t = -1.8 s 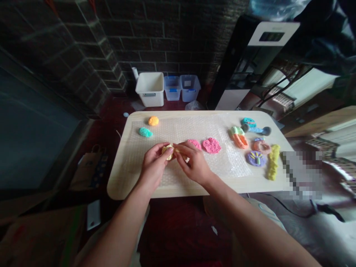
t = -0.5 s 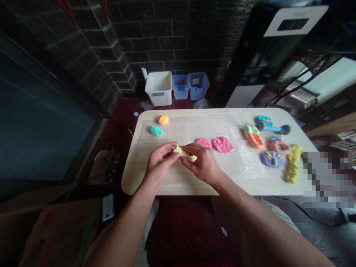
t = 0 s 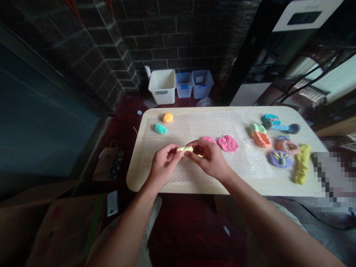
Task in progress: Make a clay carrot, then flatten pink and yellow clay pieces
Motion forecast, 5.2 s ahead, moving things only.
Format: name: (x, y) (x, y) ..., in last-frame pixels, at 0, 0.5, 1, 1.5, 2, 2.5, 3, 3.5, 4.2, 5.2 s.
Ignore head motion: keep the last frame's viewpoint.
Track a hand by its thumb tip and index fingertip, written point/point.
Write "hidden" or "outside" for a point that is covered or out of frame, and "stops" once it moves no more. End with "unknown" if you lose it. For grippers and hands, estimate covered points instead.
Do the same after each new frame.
right hand: (184, 156)/(186, 150) (187, 148)/(191, 145) (181, 160)/(180, 152) (182, 157)/(185, 152) (189, 146)/(187, 147) (185, 148)/(188, 152) (186, 148)/(188, 146) (180, 159)/(178, 155) (185, 148)/(182, 153) (188, 149)/(189, 150)

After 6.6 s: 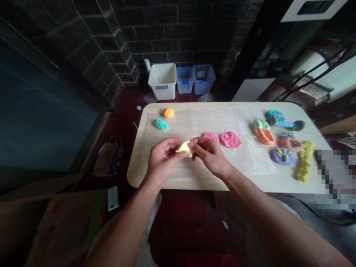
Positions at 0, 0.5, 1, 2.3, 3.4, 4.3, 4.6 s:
left hand: (190, 153)/(182, 140) (188, 145)/(182, 139) (186, 146)/(187, 149) (182, 142)/(182, 143) (193, 153)/(188, 144) (186, 149)/(184, 150) (184, 147)/(184, 152)
right hand: (188, 144)/(186, 150) (185, 150)/(188, 145) (187, 146)/(186, 145) (185, 153)/(186, 139) (191, 139)/(190, 148) (184, 164)/(183, 156) (181, 165)/(185, 162)

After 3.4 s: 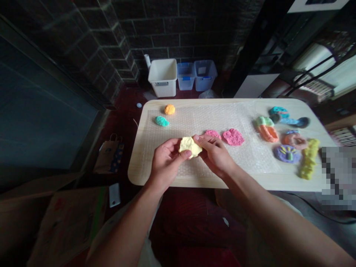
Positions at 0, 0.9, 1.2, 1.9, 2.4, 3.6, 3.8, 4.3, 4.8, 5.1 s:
left hand: (196, 150)/(190, 141) (188, 146)/(186, 147) (186, 144)/(186, 150) (187, 147)/(186, 146) (184, 147)/(182, 143) (186, 150)/(188, 144) (185, 147)/(184, 139) (188, 148)/(186, 145) (190, 147)/(189, 143) (192, 150)/(191, 150)
right hand: (193, 136)/(192, 146) (186, 161)/(185, 153) (183, 163)/(187, 159) (183, 154)/(185, 138) (188, 153)/(187, 141) (187, 150)/(188, 139) (187, 154)/(186, 144) (186, 155)/(187, 147) (193, 143)/(191, 143) (188, 145)/(188, 147)

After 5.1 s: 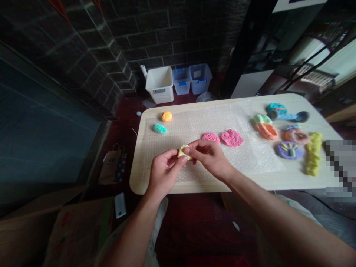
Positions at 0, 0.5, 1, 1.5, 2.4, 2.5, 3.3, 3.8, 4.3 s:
pale yellow clay piece: (184, 152) (185, 155) (182, 153) (185, 160) (186, 155) (186, 155) (186, 155) (186, 155) (186, 159)
pale yellow clay piece: (201, 152) (201, 152) (201, 152) (201, 152) (201, 152) (201, 152) (201, 152) (201, 152) (192, 155)
orange clay ball: (167, 116) (167, 116) (167, 116) (167, 116) (167, 112) (166, 109) (164, 140) (174, 141) (179, 143)
left hand: (189, 156)/(189, 155) (183, 151)/(185, 152) (176, 146)/(179, 149) (171, 134)/(171, 134) (169, 116)/(168, 109) (169, 111)/(168, 109) (160, 133)/(164, 138) (177, 146)/(174, 132) (170, 145)/(171, 133)
right hand: (183, 151)/(184, 153) (182, 159)/(183, 154) (180, 159)/(184, 157) (186, 157)/(184, 151) (199, 145)/(194, 145) (200, 143)/(195, 143) (214, 128)/(209, 133) (194, 150)/(192, 144) (189, 159)/(187, 154)

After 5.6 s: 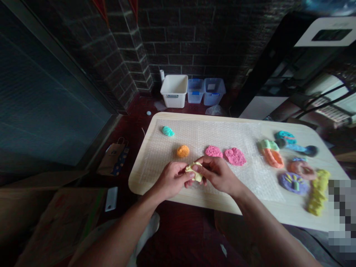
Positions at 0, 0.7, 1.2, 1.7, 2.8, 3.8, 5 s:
pale yellow clay piece: (192, 171) (191, 174) (193, 171) (194, 173) (193, 175) (199, 166) (192, 171)
left hand: (197, 174)/(194, 180) (192, 161)/(190, 170) (196, 164)/(193, 171) (189, 160)/(191, 172) (191, 159)/(196, 176) (201, 164)/(201, 170) unknown
right hand: (192, 168)/(193, 173) (191, 161)/(194, 176) (193, 159)/(198, 177) (189, 160)/(193, 178) (191, 157)/(192, 172) (205, 148)/(203, 164) (194, 156)/(193, 171)

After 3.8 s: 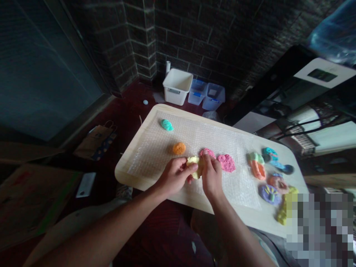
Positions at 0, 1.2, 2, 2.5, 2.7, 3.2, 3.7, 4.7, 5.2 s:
pale yellow clay piece: (195, 166) (189, 170) (191, 169) (189, 173) (194, 170) (190, 174) (192, 177) (185, 163) (185, 171)
right hand: (205, 150)/(199, 165) (194, 155)/(188, 169) (200, 151)/(193, 167) (194, 154)/(193, 169) (200, 152)/(197, 168) (196, 152)/(192, 168) (194, 152)/(196, 171) (192, 143)/(187, 159) (187, 146)/(185, 162)

